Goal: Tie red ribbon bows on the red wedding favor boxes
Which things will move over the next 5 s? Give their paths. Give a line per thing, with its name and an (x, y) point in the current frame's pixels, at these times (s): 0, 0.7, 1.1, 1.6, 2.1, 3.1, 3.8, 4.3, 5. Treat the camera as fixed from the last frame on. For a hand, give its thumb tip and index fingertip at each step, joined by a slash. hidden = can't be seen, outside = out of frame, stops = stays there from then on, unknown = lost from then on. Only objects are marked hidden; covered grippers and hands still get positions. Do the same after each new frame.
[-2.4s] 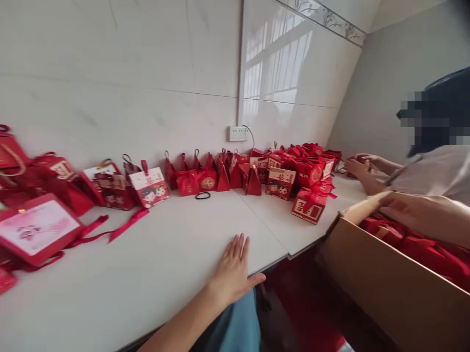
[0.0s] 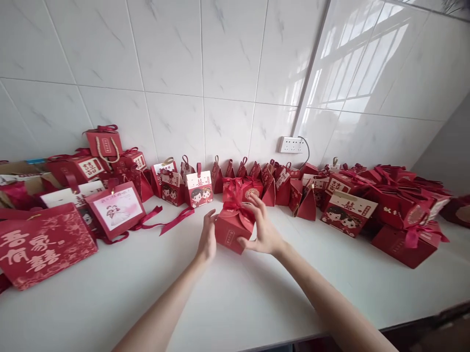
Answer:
red favor box with ribbon bow and double-happiness label: (235, 225) (238, 230) (237, 243) (238, 245) (237, 243) (248, 218) (236, 228) stops
left hand: (212, 218)/(216, 212) (217, 217)/(222, 216) (213, 217)/(216, 220) (225, 222)/(216, 235) (218, 220)/(210, 233) (234, 227)/(228, 241) (225, 221)/(222, 223) (224, 223)/(220, 232) (225, 223)/(218, 235)
right hand: (237, 242)/(242, 208) (252, 227)/(257, 204) (261, 215)/(255, 214) (252, 255)/(250, 211) unknown

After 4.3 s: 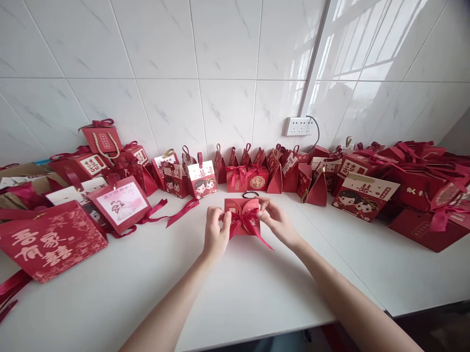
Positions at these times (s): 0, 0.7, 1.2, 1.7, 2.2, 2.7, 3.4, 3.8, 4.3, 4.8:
red favor box with ribbon bow and double-happiness label: (242, 217) (243, 217) (244, 211) (245, 211) (250, 212) (252, 207) (267, 207) (258, 210) (258, 202) (250, 211)
left hand: (228, 212)/(224, 221) (228, 211)/(222, 224) (239, 220)/(239, 221) (247, 228)/(253, 226) (254, 238)/(261, 237) (231, 218)/(234, 217) (237, 223)/(238, 229) (238, 223)/(237, 223) (220, 210)/(223, 213) (235, 220)/(236, 217)
right hand: (258, 209)/(263, 213) (256, 219)/(259, 209) (248, 232)/(256, 193) (246, 232)/(265, 191) (249, 244)/(276, 193) (253, 227)/(269, 190) (275, 200)/(253, 207) (287, 202)/(260, 200) (258, 223)/(281, 194) (251, 231)/(271, 200)

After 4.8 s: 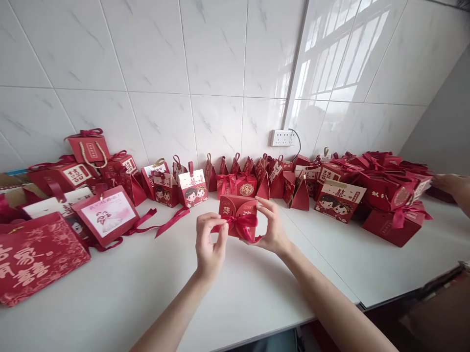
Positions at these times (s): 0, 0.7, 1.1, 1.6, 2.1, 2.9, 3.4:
left hand: (225, 226)/(225, 223) (236, 241)/(246, 249) (235, 242)/(245, 251) (235, 241)/(244, 252) (234, 242)/(243, 253) (242, 250)/(250, 263) (241, 259)/(251, 271)
right hand: (240, 236)/(257, 205) (242, 239)/(261, 206) (242, 236)/(264, 205) (242, 239)/(263, 205) (241, 240)/(261, 205) (241, 248)/(262, 209) (245, 254)/(266, 212)

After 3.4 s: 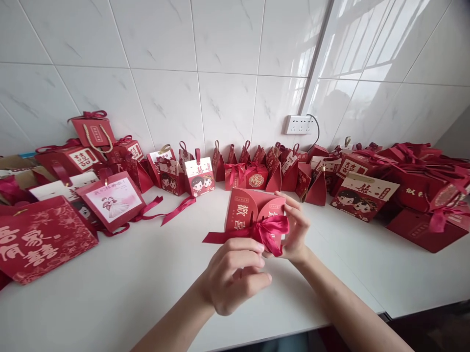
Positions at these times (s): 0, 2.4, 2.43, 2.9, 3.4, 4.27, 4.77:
red favor box with ribbon bow and double-happiness label: (255, 219) outside outside outside hidden hidden hidden
right hand: (256, 252)/(284, 208) outside outside outside unknown

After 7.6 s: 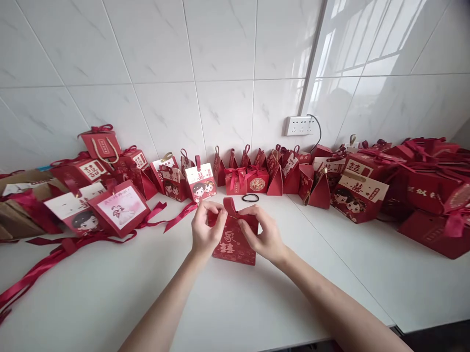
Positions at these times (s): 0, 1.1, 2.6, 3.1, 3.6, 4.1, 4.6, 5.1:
red floral favor box with large Chinese characters and strap loop: (235, 238) (234, 247) (235, 250) stops
left hand: (225, 208)/(218, 213) (230, 224)/(241, 212) stops

